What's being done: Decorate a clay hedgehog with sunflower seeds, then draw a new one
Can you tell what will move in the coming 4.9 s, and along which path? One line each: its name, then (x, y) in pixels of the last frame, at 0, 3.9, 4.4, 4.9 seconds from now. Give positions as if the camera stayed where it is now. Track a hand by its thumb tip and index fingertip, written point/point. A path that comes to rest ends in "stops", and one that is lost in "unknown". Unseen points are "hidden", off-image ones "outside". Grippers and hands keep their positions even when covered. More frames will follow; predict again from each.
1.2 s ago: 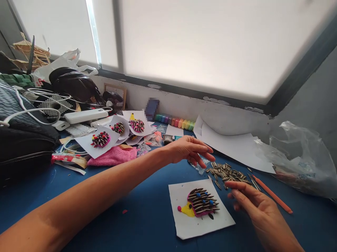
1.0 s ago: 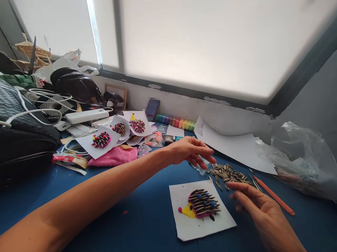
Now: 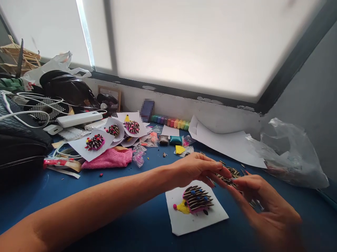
left hand: (226, 167)/(232, 179) (196, 169)/(199, 170) (195, 169)/(198, 171) (193, 166)/(200, 165)

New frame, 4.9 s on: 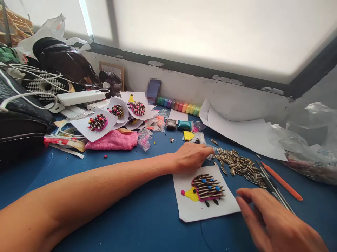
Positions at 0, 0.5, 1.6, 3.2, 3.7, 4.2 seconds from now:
paper card with blue-dotted clay and seed hedgehog: (205, 193) (203, 192) (207, 203) hidden (145, 123) (115, 108)
left hand: (205, 155)/(212, 154) (205, 153)/(212, 154) (199, 150)/(209, 154) (202, 164)/(196, 158) unknown
right hand: (240, 198)/(238, 197) (233, 195)/(239, 213) (223, 192)/(228, 198) unknown

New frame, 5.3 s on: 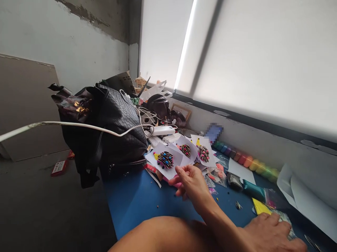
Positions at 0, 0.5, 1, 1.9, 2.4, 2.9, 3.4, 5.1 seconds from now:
small white drawing paper: (242, 172) (242, 172) (242, 172) (242, 172) (242, 172) (242, 172) (242, 172) outside
right hand: (175, 165)/(175, 171) (243, 221)/(250, 246) unknown

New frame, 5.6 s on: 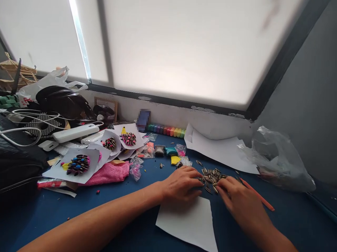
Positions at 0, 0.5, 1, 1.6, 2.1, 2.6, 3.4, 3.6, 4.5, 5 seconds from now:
black and clear pen: (246, 194) (246, 194) (234, 194) (213, 195) (205, 200) (199, 203) (200, 210) stops
left hand: (200, 193)/(203, 188) (201, 194)/(203, 183) (184, 179)/(188, 180) (186, 214)/(192, 190) (182, 247)/(191, 196) outside/(186, 189) outside/(187, 193) outside/(186, 192) stops
right hand: (219, 188)/(215, 194) (250, 201)/(249, 204) unknown

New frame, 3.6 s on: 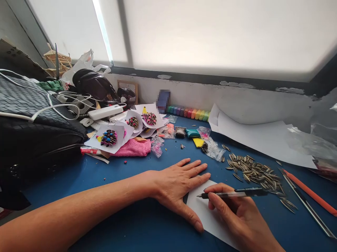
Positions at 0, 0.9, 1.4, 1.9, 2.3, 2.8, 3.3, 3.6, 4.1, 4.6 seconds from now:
black and clear pen: (232, 194) (233, 195) (230, 196) (229, 191) (229, 192) (231, 193) (236, 194) (238, 195) stops
right hand: (207, 192)/(209, 207) (206, 192)/(203, 194) (204, 195)/(200, 194) (205, 191)/(199, 193) (204, 191)/(199, 194) (206, 194)/(201, 197) (211, 195)/(205, 198) (214, 194)/(211, 205) (215, 192)/(211, 199) (215, 191)/(211, 196)

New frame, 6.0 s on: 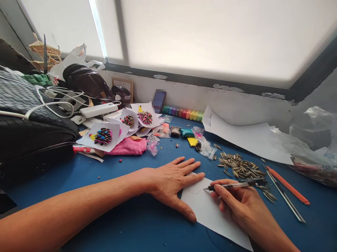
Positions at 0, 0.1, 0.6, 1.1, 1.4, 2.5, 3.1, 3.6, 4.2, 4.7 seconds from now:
black and clear pen: (235, 185) (235, 185) (237, 185) (243, 188) (245, 188) (256, 195) (255, 195) (253, 196) (247, 206) (227, 201)
right hand: (212, 182)/(209, 190) (212, 182)/(210, 190) (214, 181)/(212, 190) (219, 183)/(217, 194) (220, 184)/(219, 196) (227, 192)/(230, 205) (227, 198)/(235, 212) (227, 202)/(235, 214) (212, 198)/(210, 198) (199, 197)/(194, 192)

